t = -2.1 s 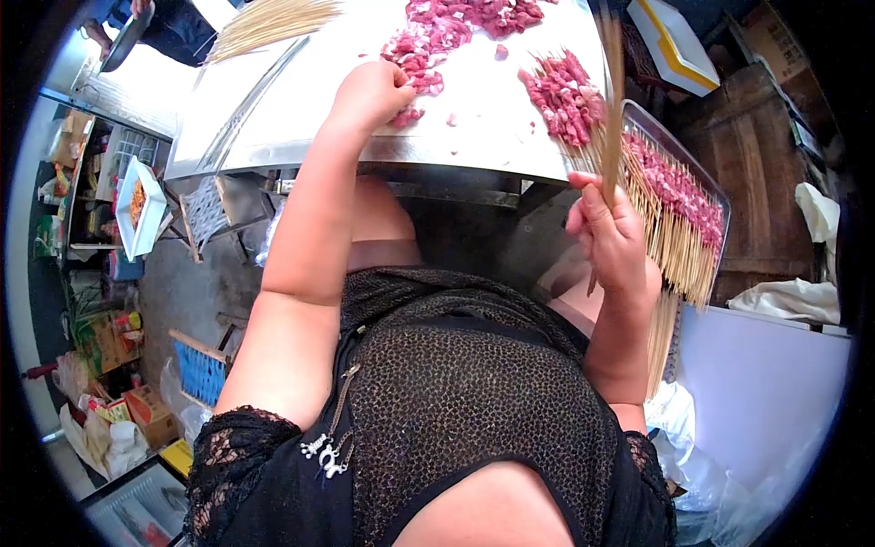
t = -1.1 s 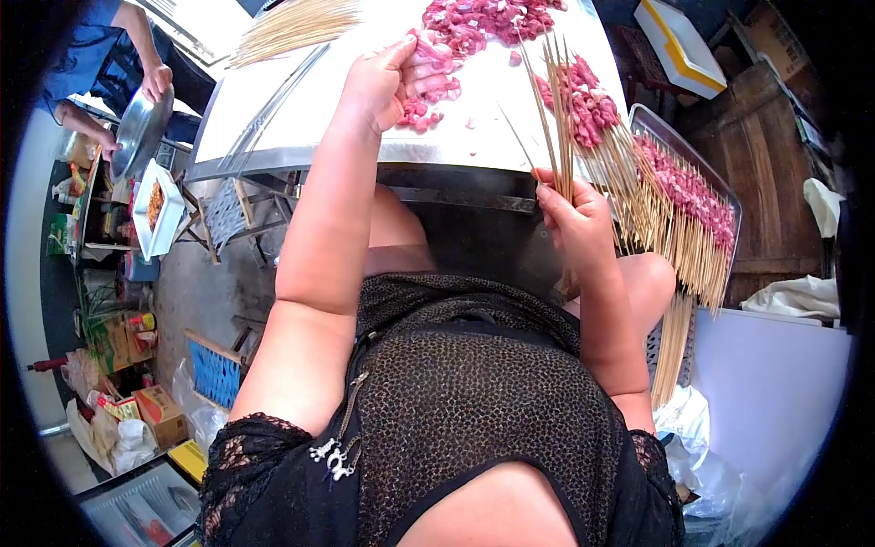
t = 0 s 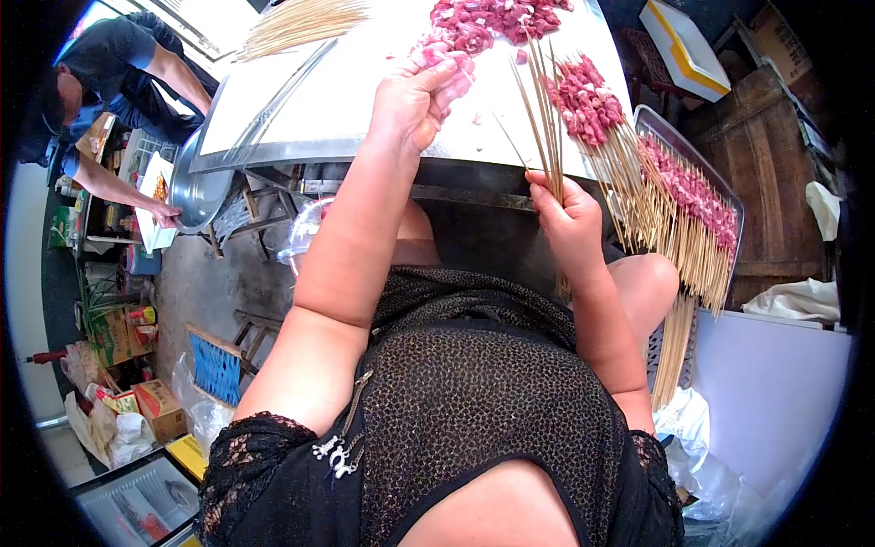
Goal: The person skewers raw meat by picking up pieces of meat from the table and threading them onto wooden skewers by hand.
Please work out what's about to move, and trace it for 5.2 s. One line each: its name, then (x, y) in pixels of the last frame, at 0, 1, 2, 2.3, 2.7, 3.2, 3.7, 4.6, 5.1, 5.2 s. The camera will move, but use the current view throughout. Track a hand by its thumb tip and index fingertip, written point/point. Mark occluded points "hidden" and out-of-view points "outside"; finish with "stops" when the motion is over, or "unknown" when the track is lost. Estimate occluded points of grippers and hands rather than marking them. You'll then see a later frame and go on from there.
bunch of wooden skewers: (550, 134) (564, 142) (558, 140) (560, 143) (570, 148) (545, 138) (561, 118) (555, 124) stops
wooden skewer: (509, 139) (510, 130) (512, 137) (511, 144) (516, 145) (498, 134) (522, 123) (506, 115) stops
dark red meat piece: (455, 62) (466, 71) (481, 85) (480, 89) (482, 96) (476, 98) (527, 132) (520, 143) stops
left hand: (449, 60)/(455, 52) (462, 65)/(476, 71) (484, 84)/(494, 81) (476, 83)/(483, 78) (470, 86)/(485, 88) (462, 88)/(479, 88) (504, 123)/(508, 120) (465, 65)/(481, 66) (458, 52)/(477, 59) (458, 54)/(478, 60)
right hand: (537, 190)/(532, 180) (557, 194)/(553, 186) (545, 193)/(535, 187) (546, 201)/(535, 195) (555, 204)/(545, 197) (536, 192)/(528, 184) (544, 162)/(533, 156) (541, 175)/(531, 169) stops

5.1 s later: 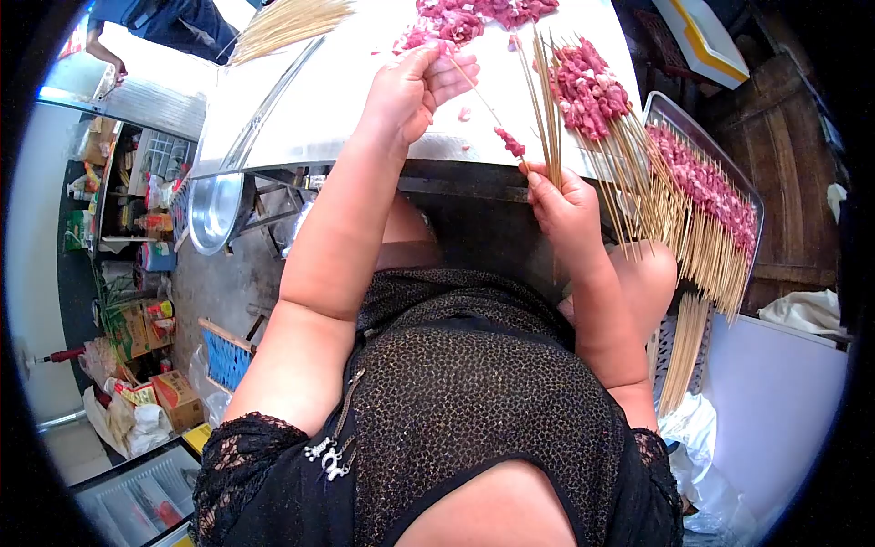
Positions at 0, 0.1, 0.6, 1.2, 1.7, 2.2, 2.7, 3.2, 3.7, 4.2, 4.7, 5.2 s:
bunch of wooden skewers: (550, 120) (548, 120) (545, 123) (571, 110) (561, 113) (546, 117) (546, 119) (547, 119) (548, 119) (548, 121) (551, 121) (550, 132)
wooden skewer: (489, 112) (489, 113) (490, 117) (522, 100) (511, 106) (487, 108) (488, 111) (487, 109) (494, 113) (490, 112) (495, 119) (492, 124)
dark red meat piece: (510, 142) (510, 143) (508, 145) (530, 128) (521, 133) (506, 142) (507, 145) (509, 144) (511, 143) (509, 144) (507, 146) (497, 139)
pink meat piece: (446, 48) (446, 50) (457, 64) (519, 92) (509, 97) (488, 107) (488, 111) (491, 111) (493, 110) (490, 111) (491, 111) hidden
pink meat piece: hidden hidden hidden hidden (422, 54) (432, 34) (442, 42) (433, 46) (457, 63) (446, 53) (469, 73) hidden
left hand: (431, 45)/(455, 50) (431, 48)/(455, 51) (450, 61)/(470, 66) (410, 69)/(429, 58) (417, 55)/(426, 59) (428, 38)/(444, 36) (440, 43)/(457, 42) (421, 47)/(440, 39) (448, 62)/(468, 59) (434, 50)/(459, 51) (458, 69)/(481, 68) (458, 75)/(476, 75)
right hand: (533, 178)/(522, 169) (533, 177)/(523, 169) (533, 181)/(521, 172) (548, 165)/(537, 156) (541, 167)/(531, 159) (531, 177)/(521, 168) (534, 176)/(524, 170) unknown

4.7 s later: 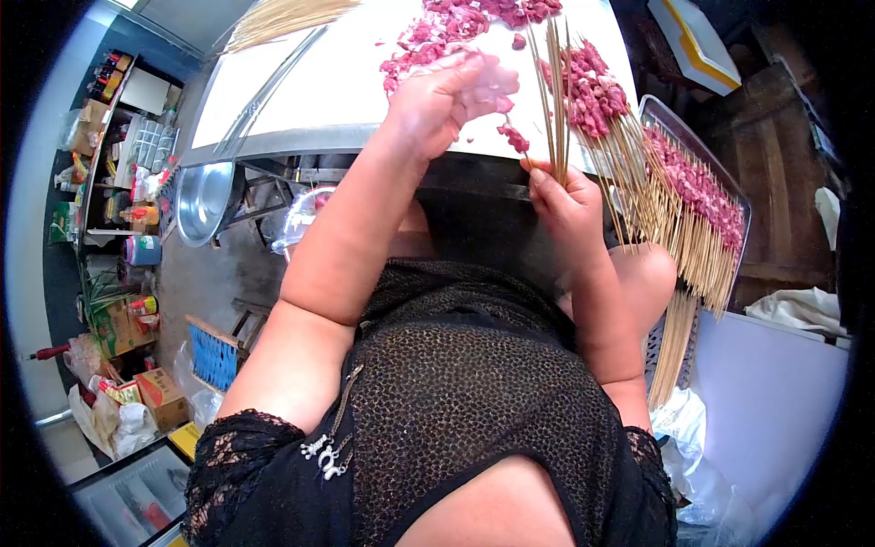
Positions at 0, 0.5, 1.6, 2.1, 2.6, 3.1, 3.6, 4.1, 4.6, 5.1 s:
bunch of wooden skewers: (558, 116) (557, 127) (641, 71) (642, 111) (561, 121) (523, 118) (523, 129) (523, 126) (532, 129) (535, 126)
wooden skewer: (503, 112) (500, 117) (603, 87) hidden hidden hidden hidden hidden hidden hidden
dark red meat piece: hidden hidden hidden hidden (412, 51) (438, 53) (443, 60) (459, 84) (443, 59) (449, 68)
left hand: (473, 60)/(494, 61) (471, 67)/(488, 68) (367, 34)/(380, 26) (434, 62)/(446, 56) (409, 53)/(419, 57) (424, 54)/(450, 53) (429, 61)/(451, 61) (451, 83)/(470, 84) (435, 63)/(455, 61) (439, 67)/(462, 68)
right hand: (537, 173)/(526, 164) (538, 185)/(535, 168) (636, 137)/(634, 123) (626, 180)/(619, 166) (559, 184)/(547, 198) (510, 179)/(502, 158) (509, 187)/(504, 168) (515, 185)/(509, 167) (524, 185)/(518, 167) (522, 181)/(516, 163)

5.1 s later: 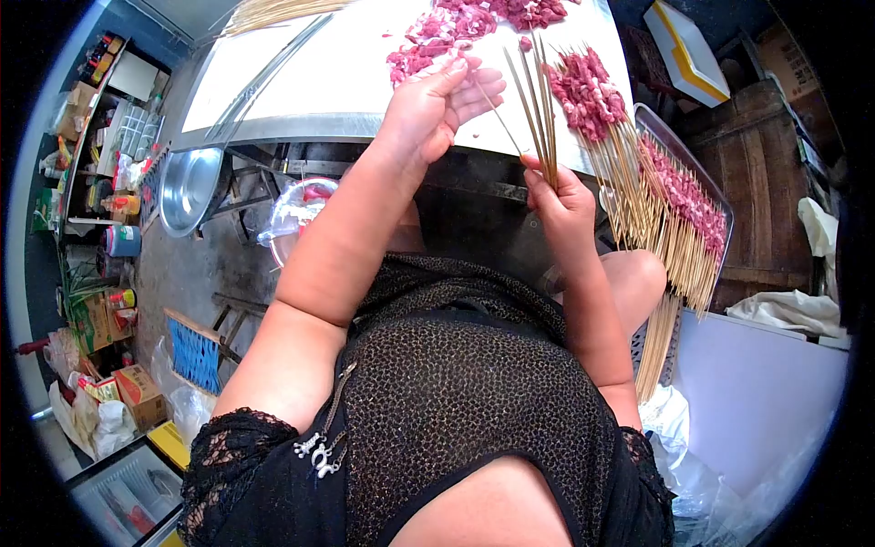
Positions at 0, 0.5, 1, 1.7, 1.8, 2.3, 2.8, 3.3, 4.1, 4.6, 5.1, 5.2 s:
bunch of wooden skewers: (544, 126) (545, 131) (575, 127) (526, 112) (527, 113) (529, 114) (531, 113) (565, 129) (553, 128) stops
wooden skewer: (496, 112) (501, 123) (531, 111) (481, 102) (482, 102) (484, 106) (492, 109) (518, 108) (503, 102) (495, 104) stops
dark red meat piece: (468, 63) (489, 90) (538, 134) (497, 129) (498, 129) (499, 131) (501, 127) (518, 106) (507, 107) (502, 117) stops
pale fatty meat piece: hidden hidden hidden (449, 46) (450, 44) (456, 52) (479, 74) (505, 79) (493, 80) (485, 91) stops
pink meat piece: hidden hidden hidden hidden hidden hidden hidden hidden (426, 41) (448, 32) stops
left hand: (459, 61)/(479, 65) (481, 90)/(500, 92) (441, 66)/(452, 60) (439, 41)/(459, 45) (439, 40)/(460, 42) (451, 50)/(466, 51) (468, 63)/(483, 67) (447, 40)/(451, 45) (420, 28)/(436, 34) (444, 37)/(451, 27) stops
right hand: (529, 177)/(523, 160) (524, 181)/(516, 164) (549, 172)/(544, 156) (512, 163)/(504, 149) (513, 161)/(506, 149) (514, 165)/(508, 154) (516, 160)/(509, 147) (543, 173)/(535, 159) (536, 176)/(527, 164) (535, 179)/(526, 165) stops

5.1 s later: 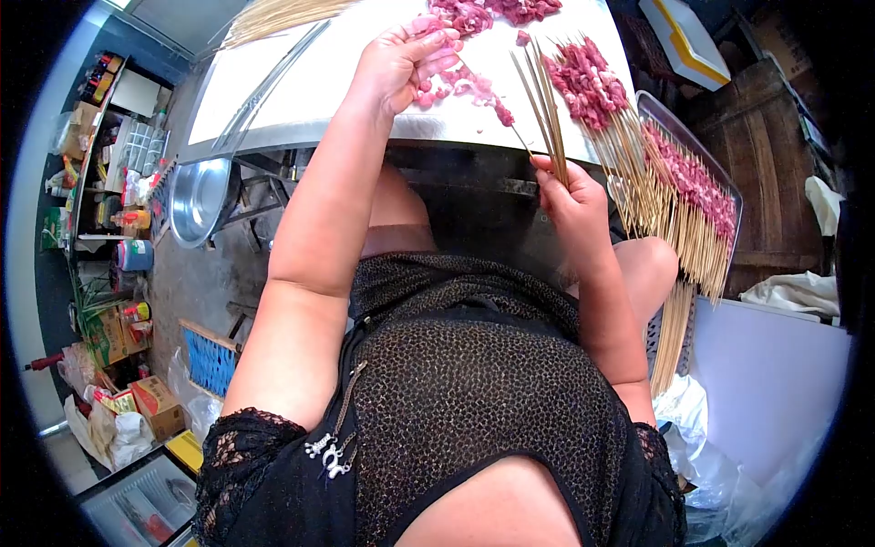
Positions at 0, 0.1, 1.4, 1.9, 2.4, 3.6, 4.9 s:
pink meat piece: (440, 30) (440, 31) (444, 40) (453, 41) (452, 39) (425, 34) (467, 50)
left hand: (439, 33)/(442, 25) (440, 35)/(443, 26) (439, 38)/(457, 39) (446, 40)/(465, 40) (447, 34)/(460, 28) (419, 37)/(438, 30) (454, 51)/(475, 45)

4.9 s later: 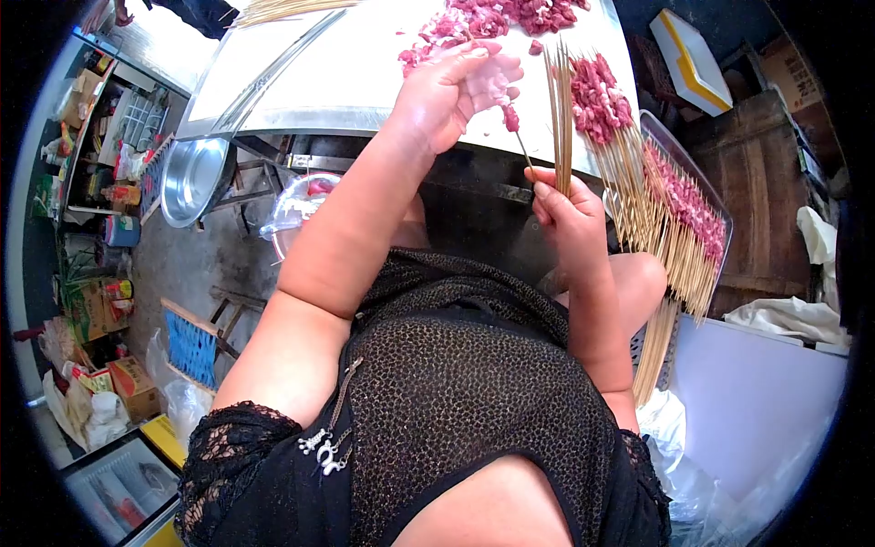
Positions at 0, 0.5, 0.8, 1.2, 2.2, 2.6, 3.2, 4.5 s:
bunch of wooden skewers: (562, 134) (544, 131) (560, 129) (559, 132) (545, 189) (544, 102) (553, 118) (544, 124)
wooden skewer: hidden hidden hidden hidden hidden (525, 125) (505, 100) (494, 117)
pink meat piece: hidden hidden hidden hidden hidden (459, 40) (462, 33) (462, 62)
left hand: (475, 52)/(496, 49) (497, 65)/(506, 68) (513, 64)/(524, 63) (489, 58)/(521, 67) (448, 82)/(454, 77) (451, 41)/(462, 40) (453, 30)/(466, 35) (465, 59)/(484, 68)
right hand: (542, 184)/(530, 172) (526, 182)/(516, 169) (532, 178)/(523, 165) (539, 178)/(529, 165) (537, 218)/(518, 224) (541, 150)/(526, 159) (539, 164)/(532, 152) (526, 175)/(515, 167)

